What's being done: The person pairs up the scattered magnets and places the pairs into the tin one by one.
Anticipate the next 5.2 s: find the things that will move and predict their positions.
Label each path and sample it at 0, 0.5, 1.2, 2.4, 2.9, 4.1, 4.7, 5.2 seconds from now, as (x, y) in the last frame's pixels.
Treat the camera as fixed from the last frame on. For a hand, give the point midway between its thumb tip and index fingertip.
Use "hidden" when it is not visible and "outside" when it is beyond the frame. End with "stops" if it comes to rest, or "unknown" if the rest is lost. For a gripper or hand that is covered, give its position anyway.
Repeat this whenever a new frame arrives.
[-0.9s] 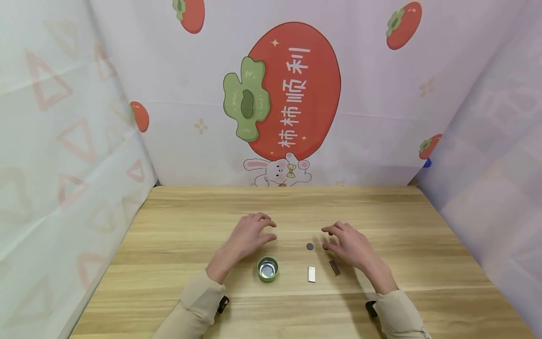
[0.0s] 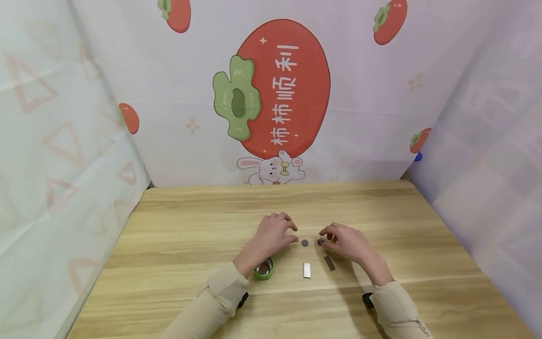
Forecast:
dark round magnet: (320, 242) (321, 241) (320, 242) (312, 241) stops
left hand: (298, 236) (306, 244) (307, 245) (307, 244) (307, 245) (297, 242) (276, 238) (262, 253)
right hand: (323, 242) (323, 244) (322, 245) (313, 244) stops

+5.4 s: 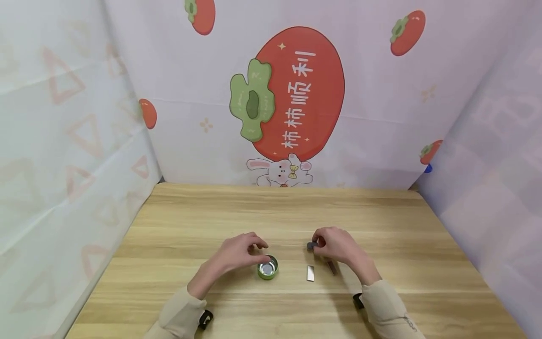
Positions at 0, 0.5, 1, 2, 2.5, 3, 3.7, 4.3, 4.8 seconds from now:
small green round tin: (268, 268) (268, 268) (268, 266) (268, 265) (267, 266) (266, 267) (267, 266) (266, 265) (265, 256)
dark round magnet: (310, 247) (304, 245) (293, 246) (267, 260) (265, 264) hidden hidden hidden hidden
dark round magnet: (314, 244) (308, 243) (297, 245) (271, 258) hidden hidden hidden hidden hidden
left hand: (269, 257) (266, 268) (266, 266) (266, 265) (266, 265) (266, 265) (266, 265) (266, 264) (263, 256)
right hand: (316, 249) (309, 248) (297, 249) (272, 262) (270, 265) (266, 267) (265, 269) (265, 266) (266, 256)

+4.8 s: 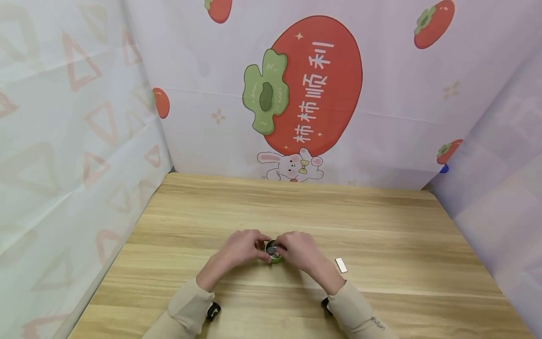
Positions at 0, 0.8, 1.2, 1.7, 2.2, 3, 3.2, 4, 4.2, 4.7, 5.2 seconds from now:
left hand: (272, 252) (269, 244) (281, 243) (306, 253) (318, 262) (319, 273) stops
right hand: (276, 251) (302, 243) (316, 244) (333, 250) (342, 260) (343, 267) (343, 268) (341, 269) (340, 270) (336, 271) (334, 270)

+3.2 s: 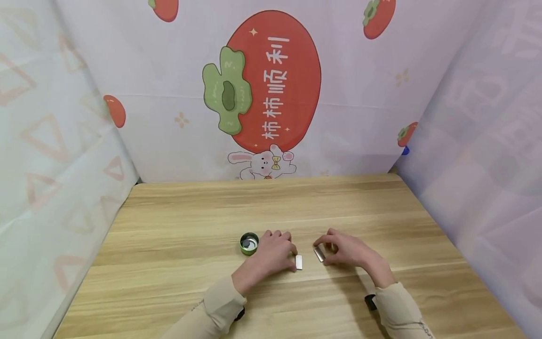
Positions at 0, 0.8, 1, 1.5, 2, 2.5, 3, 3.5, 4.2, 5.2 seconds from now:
silver rectangular magnet: (319, 254) (316, 254) (315, 255) (310, 258) (310, 258) (310, 258) (309, 259) (309, 258) (306, 258) (298, 255)
left hand: (297, 266) (296, 265) (296, 265) (298, 263) (297, 262) (280, 247) (259, 242) (248, 245) stops
right hand: (320, 258) (318, 258) (317, 259) (313, 261) (311, 260) (311, 261) (313, 263) (314, 262) (312, 263) (302, 258)

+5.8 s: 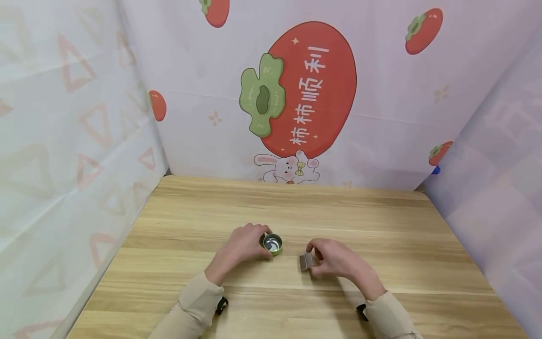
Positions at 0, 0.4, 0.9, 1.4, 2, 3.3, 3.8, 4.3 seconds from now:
silver rectangular magnet: (303, 263) (297, 255) (284, 245) (278, 242) (274, 243) (272, 244) hidden hidden
silver rectangular magnet: (309, 260) (302, 253) (290, 243) (283, 240) (280, 242) hidden hidden hidden
right hand: (311, 264) (304, 256) (291, 246) (285, 244) (281, 245) (276, 251) (272, 251) (271, 253)

